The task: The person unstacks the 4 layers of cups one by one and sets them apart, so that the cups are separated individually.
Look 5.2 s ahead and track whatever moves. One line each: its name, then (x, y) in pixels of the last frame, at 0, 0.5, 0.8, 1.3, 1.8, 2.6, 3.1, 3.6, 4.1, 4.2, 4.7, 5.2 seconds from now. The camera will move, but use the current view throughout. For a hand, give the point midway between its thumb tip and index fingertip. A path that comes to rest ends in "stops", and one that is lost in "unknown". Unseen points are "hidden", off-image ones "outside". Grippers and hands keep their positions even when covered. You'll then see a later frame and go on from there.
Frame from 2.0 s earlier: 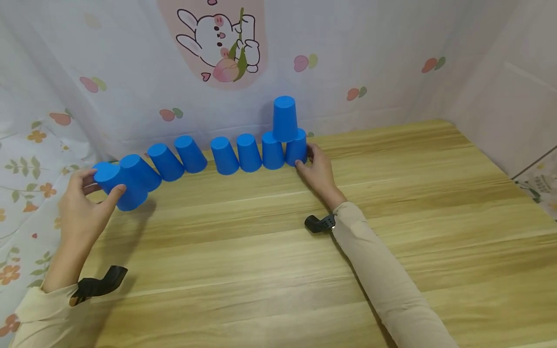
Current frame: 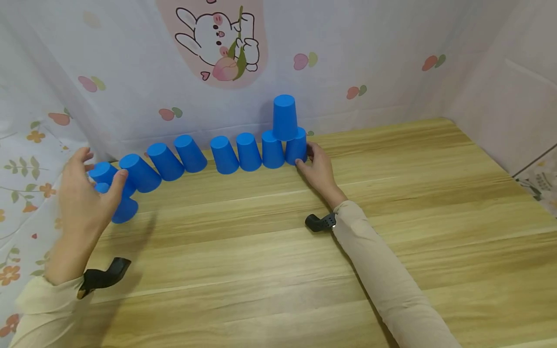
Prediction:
blue plastic cup: (285, 118) (285, 118) (285, 118) (285, 118) (285, 117) (272, 118) (213, 135) (161, 166) (147, 183) (147, 184) (144, 194) (143, 191)
left hand: (107, 158) (182, 131) (238, 119) (279, 102) (286, 102) (273, 104) (207, 123) (154, 155) (139, 168) (139, 171) (135, 183) (133, 178)

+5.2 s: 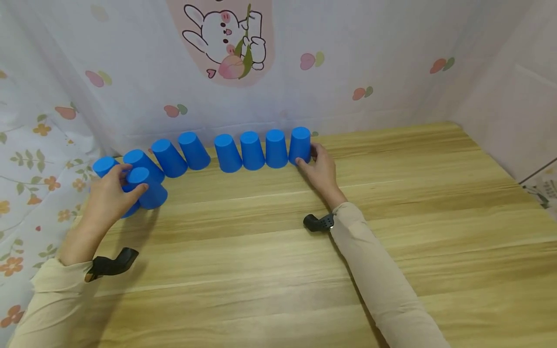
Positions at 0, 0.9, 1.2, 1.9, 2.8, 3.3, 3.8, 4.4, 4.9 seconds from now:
blue plastic cup: (148, 188) (160, 178) stops
blue plastic cup: (228, 153) (228, 153) (228, 153) (232, 151) (224, 157) (215, 162) (198, 167) (187, 169) (185, 170)
left hand: (138, 174) (159, 165) (197, 152) (230, 139) (224, 147) (213, 152) (193, 157) (182, 161) (177, 161)

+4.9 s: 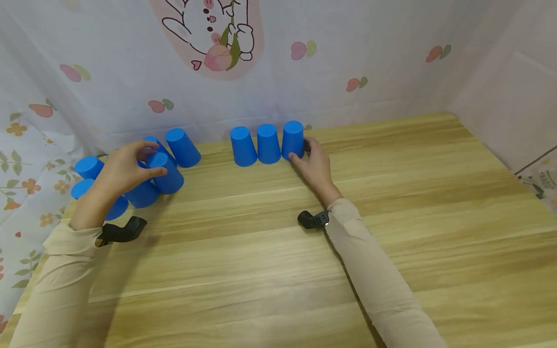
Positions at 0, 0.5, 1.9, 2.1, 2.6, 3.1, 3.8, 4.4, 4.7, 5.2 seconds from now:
blue plastic cup: (243, 146) (243, 146) (243, 146) (244, 146) (241, 144) (210, 145) (194, 160) (194, 163) (187, 162) (187, 162)
left hand: (164, 159) (159, 154) (238, 130) (242, 134) (239, 131) (206, 132) (190, 150) (187, 147) (190, 137) (247, 136)

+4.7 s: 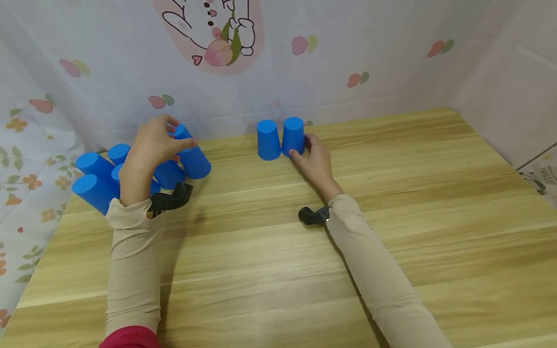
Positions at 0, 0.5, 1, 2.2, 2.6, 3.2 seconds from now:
blue plastic cup: (269, 139) (269, 139) (269, 140) (249, 160) (189, 193) hidden
left hand: (191, 133) (248, 132) (269, 128) (247, 151) (181, 186) unknown

